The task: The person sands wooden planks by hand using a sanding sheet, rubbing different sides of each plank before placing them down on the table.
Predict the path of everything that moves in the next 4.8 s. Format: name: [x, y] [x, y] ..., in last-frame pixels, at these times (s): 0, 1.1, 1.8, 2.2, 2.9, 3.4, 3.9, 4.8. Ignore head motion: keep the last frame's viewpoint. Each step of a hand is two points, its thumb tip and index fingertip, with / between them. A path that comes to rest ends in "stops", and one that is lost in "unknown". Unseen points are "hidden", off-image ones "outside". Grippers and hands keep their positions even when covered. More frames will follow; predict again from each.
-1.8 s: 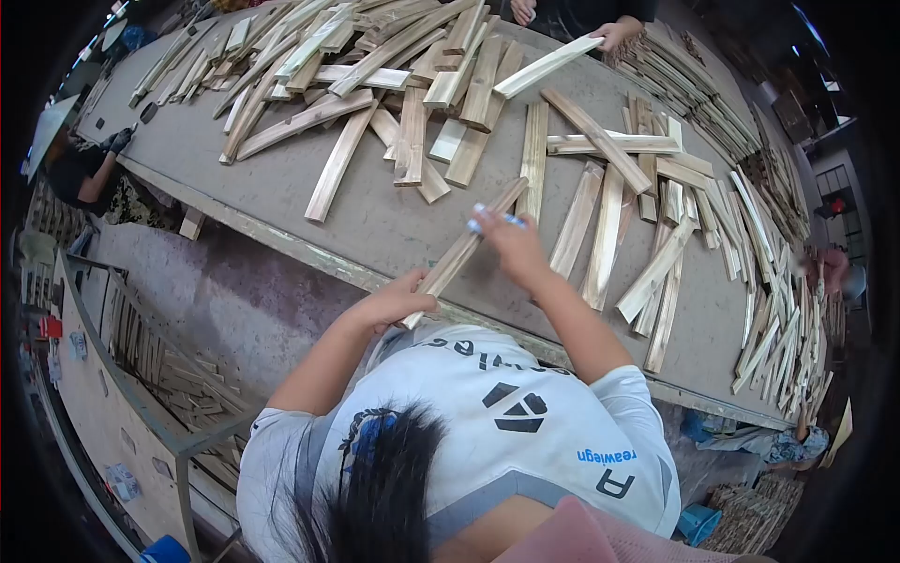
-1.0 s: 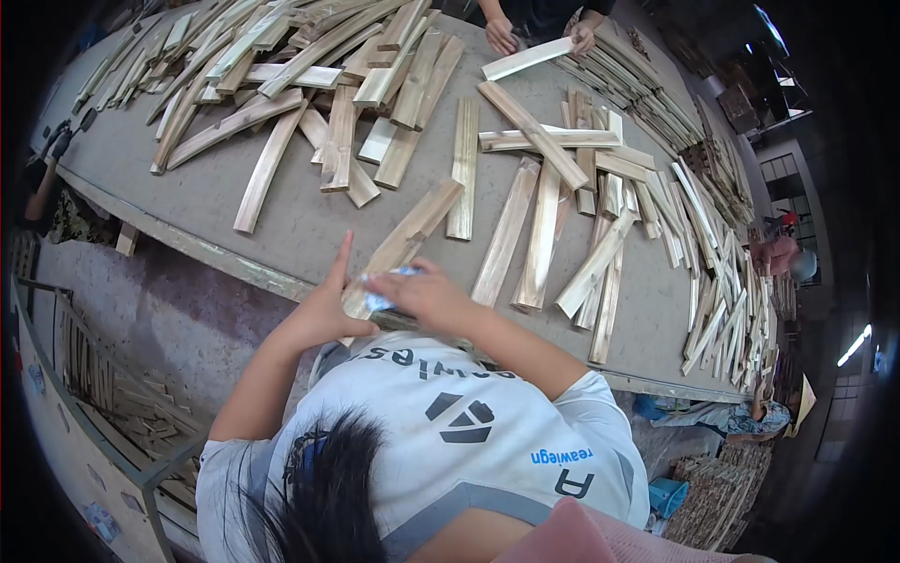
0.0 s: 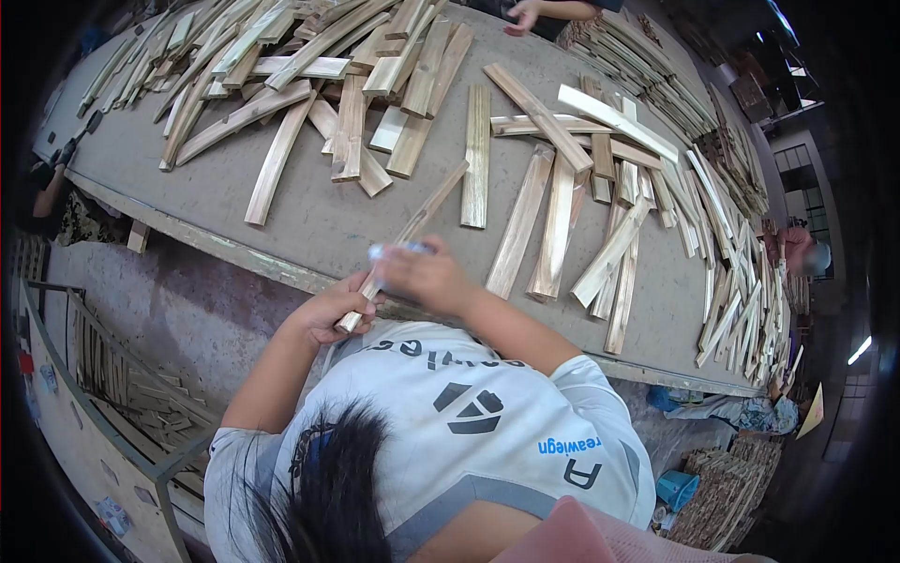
sanding sheet: [394, 252] [500, 202] [555, 236] [555, 226] [554, 204] [456, 245] [452, 254] [396, 258]
tan wooden plank: [408, 238] [417, 239] [498, 232] stops
wooden plank with a dark knot: [349, 127] [349, 127] [350, 123] [412, 186] [410, 253] [397, 282] [400, 280] [368, 294]
left hand: [368, 311]/[385, 278] [339, 303]/[360, 259] [358, 192]/[333, 173] [433, 249]/[416, 241] [334, 289]/[340, 246] [361, 337]/[346, 288] [362, 334]/[346, 285] [352, 297]/[357, 325]
right hand: [410, 276]/[378, 268] [518, 224]/[508, 176] [549, 258]/[569, 216] [453, 234]/[445, 215] [543, 225]/[561, 185] [469, 261]/[457, 234] [461, 268]/[446, 244] [423, 262]/[389, 244]

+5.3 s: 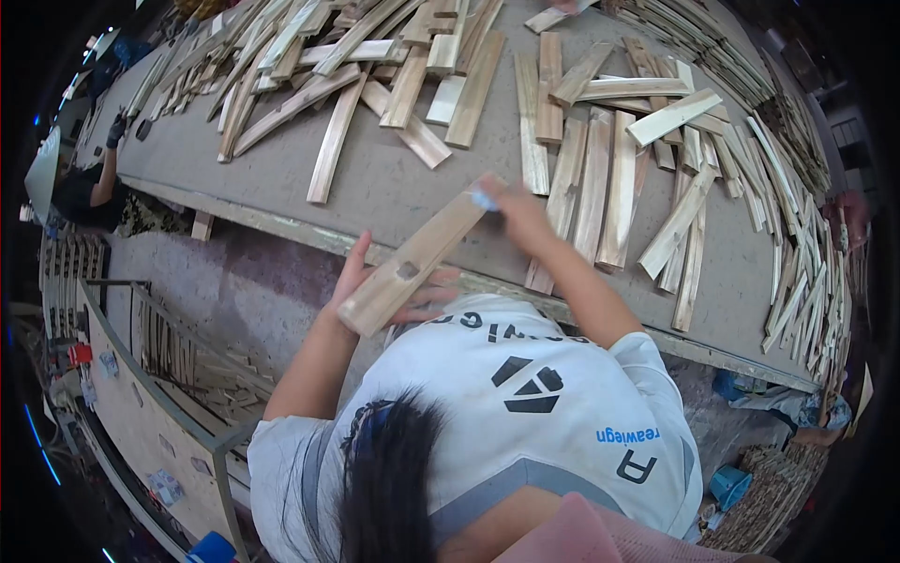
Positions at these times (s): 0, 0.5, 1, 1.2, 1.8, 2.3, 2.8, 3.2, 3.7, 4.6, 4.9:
sanding sheet: [484, 200] [424, 254] [420, 295] [467, 251] [697, 228] [711, 259] [667, 236] [628, 219] [708, 261] [654, 226] [605, 213]
wooden plank with a dark knot: [418, 258] [413, 248] [417, 252] [418, 257] [581, 205] [595, 194] stops
pale cream wooden plank: hidden hidden hidden hidden hidden hidden [468, 144] [484, 199] [645, 212] stops
reddish-brown wooden plank: hidden hidden hidden hidden hidden hidden hidden hidden hidden [500, 98] [518, 162]
left hand: [369, 228]/[439, 248] [319, 245]/[367, 214] [326, 266]/[373, 231] [329, 272]/[374, 238] [591, 273]/[580, 223] [464, 60]/[449, 41] [461, 211]/[443, 176] [496, 297]/[481, 262] [586, 170]/[572, 147] [478, 163]/[468, 161] [478, 239]/[491, 244]
right hand: [507, 213]/[488, 184] [446, 258]/[412, 237] [447, 300]/[404, 289] [488, 259]/[454, 238] [682, 251]/[709, 209] [697, 271]/[719, 246] [660, 256]/[678, 218] [625, 244]/[632, 192] [693, 273]/[718, 251] [646, 249]/[663, 210] [610, 241]/[606, 186]

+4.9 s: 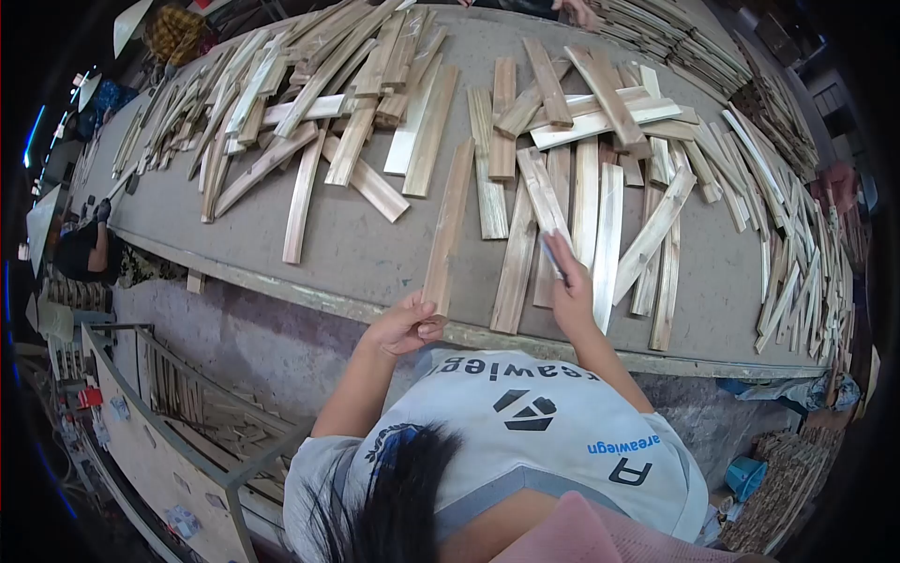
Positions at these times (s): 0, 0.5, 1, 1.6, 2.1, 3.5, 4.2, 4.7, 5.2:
sanding sheet: [554, 258] [434, 290] [439, 261] [426, 297] [464, 273] [552, 265] [423, 269] [396, 275] [399, 252]
reddish-brown wooden plank: [449, 229] [444, 239] [437, 251] [433, 267] [460, 277] [533, 227] stops
yellowish wooden plank with knots: [350, 145] [350, 145] [350, 145] [350, 145] [350, 145] [336, 247] [376, 288] [359, 294] [352, 305]
left hand: [423, 303]/[440, 303] [421, 298]/[441, 319] [415, 302]/[428, 328] [428, 324]/[429, 340] [430, 325]/[448, 352] [322, 290]/[338, 280] [337, 351]/[335, 315] [317, 301]/[344, 331] [293, 301]/[348, 327]
right hand: [562, 284]/[552, 231] [470, 291]/[422, 278] [466, 281]/[424, 264] [448, 301]/[414, 294] [494, 284]/[451, 276] [543, 299]/[569, 231] [441, 284]/[414, 257] [420, 281]/[383, 262] [424, 256]/[387, 236]

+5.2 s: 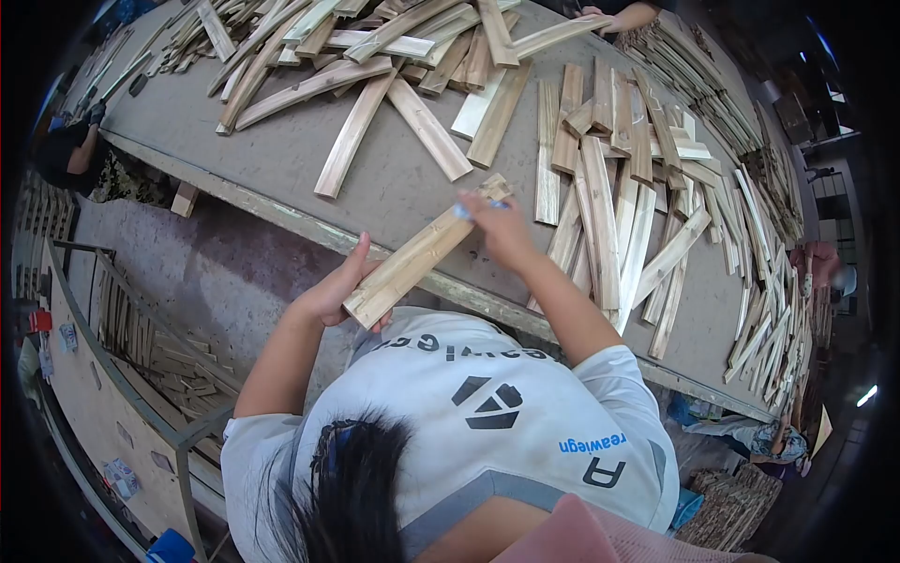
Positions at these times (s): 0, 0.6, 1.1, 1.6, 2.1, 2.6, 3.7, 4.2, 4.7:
sanding sheet: [471, 210] [447, 232] [477, 204] [475, 224] [465, 216] hidden [482, 214] [468, 239] [466, 221]
yellowish wooden plank with knots: [426, 251] [426, 263] [414, 267] [413, 263] [408, 246] [530, 132] [434, 243] [425, 252] [436, 239]
left hand: [362, 230]/[408, 276] [381, 278]/[385, 301] [361, 261]/[388, 305] [364, 261]/[391, 301] [345, 225]/[395, 268] [463, 216]/[421, 152] [368, 300]/[388, 264] [375, 300]/[400, 261] [382, 300]/[392, 261]
right hand: [495, 221]/[465, 191] [482, 241]/[447, 220] [493, 211]/[477, 189] [490, 238]/[469, 208] [494, 227]/[480, 189] [497, 171]/[510, 135] [491, 230]/[472, 203] [489, 255]/[465, 226] [483, 243]/[462, 214]

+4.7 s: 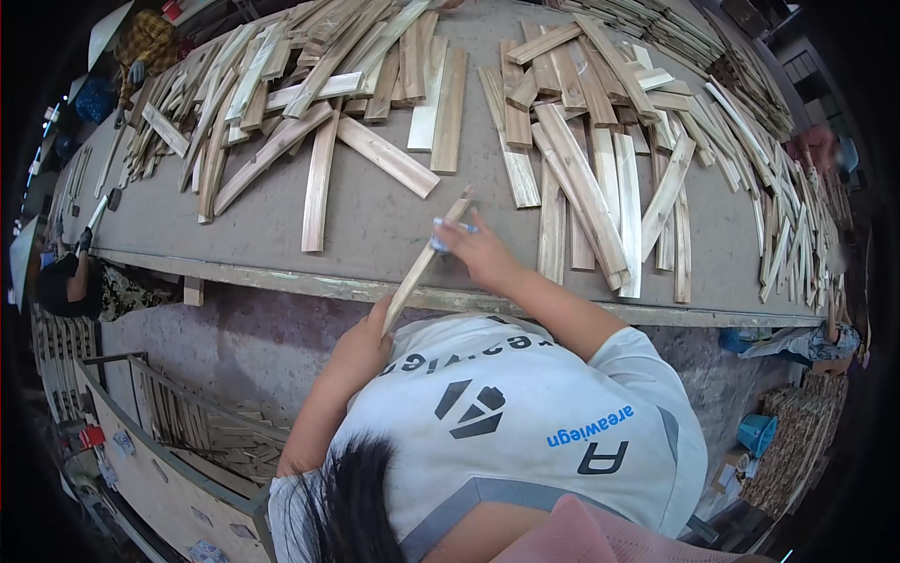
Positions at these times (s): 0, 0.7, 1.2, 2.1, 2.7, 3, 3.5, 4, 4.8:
sanding sheet: [444, 235] [669, 203] [684, 252] [438, 254] [432, 254] [436, 249] [459, 217] [435, 218] [422, 230]
yellowish wooden plank with knots: [423, 260] [519, 199] [612, 212] stops
pale wooden plank with a knot at one end: [318, 183] [318, 183] [321, 166] [411, 275] [407, 278] [413, 279] [400, 292] stops
left hand: [388, 335]/[386, 296] [489, 275]/[495, 229] [321, 226]/[302, 198] [382, 362]/[366, 316] [378, 359]/[364, 313] [385, 362]/[366, 314] [355, 332]/[385, 333] [353, 326]/[381, 332] [350, 325]/[382, 332]
right hand: [467, 250]/[437, 230] [653, 215]/[681, 191] [668, 261]/[696, 245] [462, 263]/[428, 239] [454, 251]/[422, 238] [454, 255]/[425, 238] [483, 228]/[460, 198] [457, 224]/[427, 203] [446, 233]/[413, 216]

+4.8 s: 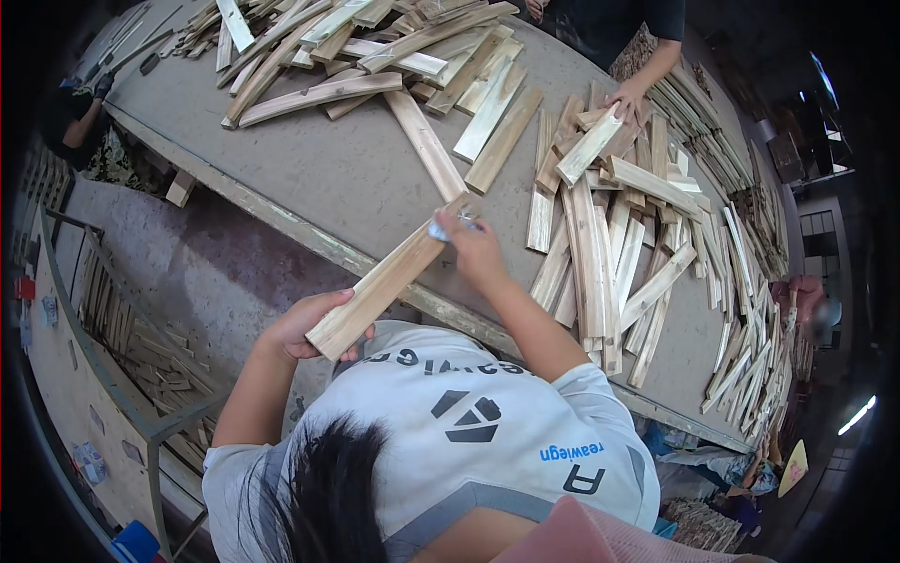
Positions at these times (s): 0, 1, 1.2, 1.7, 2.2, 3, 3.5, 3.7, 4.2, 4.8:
sanding sheet: [443, 229] [668, 351] [667, 357] [645, 285] [609, 257] [662, 346] [652, 310] [655, 309] [650, 327] [675, 314]
pale wooden plank with a knot at one end: [391, 276] [669, 288] stops
pinkish wooden plank: [426, 145] [426, 145] [422, 126] [390, 151] [381, 203] [610, 259] stops
pair of white and brown wooden planks: [496, 127] [498, 124] [496, 123] [496, 123] [496, 123] [496, 123] [490, 109] [478, 125] [441, 161] hidden
left hand: [347, 288]/[373, 308] [502, 193]/[489, 164] [475, 186]/[460, 157] [398, 200]/[387, 146] [352, 250]/[371, 236] [503, 192]/[497, 139] [471, 155]/[470, 113] [464, 136]/[455, 134] [410, 176]/[430, 206] [581, 297]/[574, 282]
right hand: [463, 242]/[441, 213] [656, 368]/[688, 342] [655, 369]/[684, 345] [639, 308]/[660, 264] [606, 282]/[619, 233] [651, 351]/[678, 332] [646, 320]/[669, 300] [646, 320]/[670, 299] [638, 340]/[665, 313] [664, 320]/[688, 299]

